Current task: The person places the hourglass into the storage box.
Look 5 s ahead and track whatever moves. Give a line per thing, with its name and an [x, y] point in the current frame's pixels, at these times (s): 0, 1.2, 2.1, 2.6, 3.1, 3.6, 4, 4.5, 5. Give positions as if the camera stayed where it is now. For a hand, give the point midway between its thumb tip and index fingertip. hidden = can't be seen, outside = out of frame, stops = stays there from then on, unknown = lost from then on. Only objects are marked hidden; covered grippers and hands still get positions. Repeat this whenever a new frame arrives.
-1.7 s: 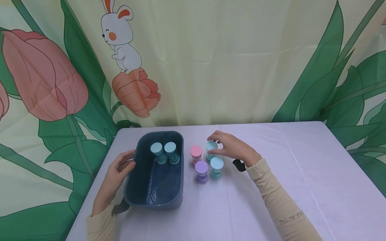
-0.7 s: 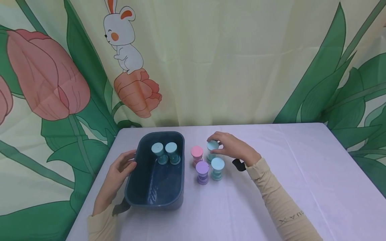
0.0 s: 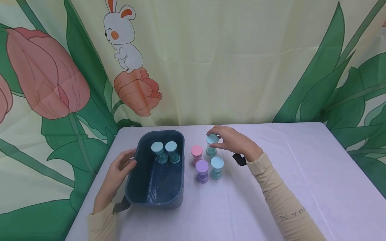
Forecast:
teal hourglass: [212, 145] [207, 139] [203, 135] [200, 133] [196, 133] [190, 133] [185, 134] [177, 137] [169, 142]
right hand: [211, 143] [207, 135] unknown

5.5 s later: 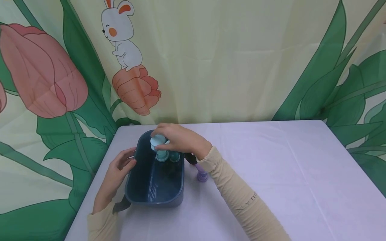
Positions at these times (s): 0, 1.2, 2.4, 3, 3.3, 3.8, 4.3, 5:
teal hourglass: [160, 148] [151, 157] [154, 162] stops
right hand: [155, 145] [144, 155] [147, 160] [149, 162] [149, 162] [149, 159] [155, 157] [170, 156]

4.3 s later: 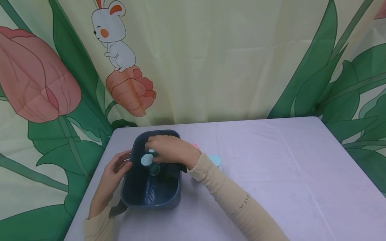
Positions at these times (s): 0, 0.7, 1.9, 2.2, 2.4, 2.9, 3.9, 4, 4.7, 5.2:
teal hourglass: [215, 163] [215, 163] [215, 163] [215, 163] [215, 163] [215, 163] [213, 164] [214, 163] [215, 152] [212, 146]
right hand: [151, 158] [166, 156] [196, 157] [204, 157] [208, 157] [210, 162] [211, 162] [211, 161] [213, 150] [210, 144]

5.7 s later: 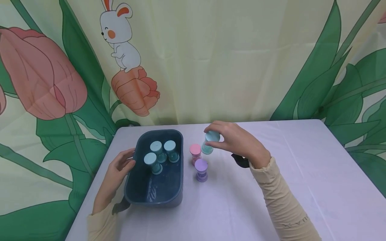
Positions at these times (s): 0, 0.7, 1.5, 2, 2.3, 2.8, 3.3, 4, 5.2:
teal hourglass: [210, 143] [202, 141] [191, 140] [185, 139] [182, 139] [176, 141] [174, 148] [172, 154] [171, 160]
right hand: [209, 142] [201, 140] [189, 139] [183, 139] [179, 138] [174, 140] [170, 147] [168, 153] [165, 160]

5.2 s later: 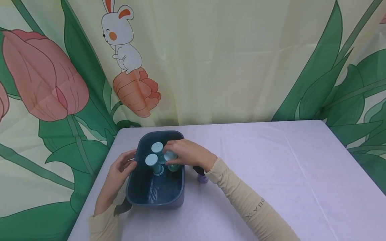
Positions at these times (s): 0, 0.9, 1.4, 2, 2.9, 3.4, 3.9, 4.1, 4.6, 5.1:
right hand: [167, 161] [167, 165] [168, 165] [171, 161] [184, 158] [190, 161] [192, 165] [193, 166] [195, 166] [198, 169]

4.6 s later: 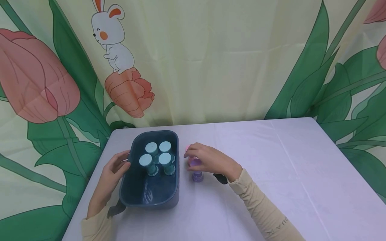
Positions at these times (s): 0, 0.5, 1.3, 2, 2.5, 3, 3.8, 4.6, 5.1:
purple hourglass: [197, 171] [197, 171] [197, 170] [196, 164] [196, 160] [195, 156] [191, 149] [179, 152] [174, 154]
right hand: [189, 165] [193, 168] [193, 170] [194, 166] [193, 160] [193, 155] [189, 149] [178, 151] [170, 153]

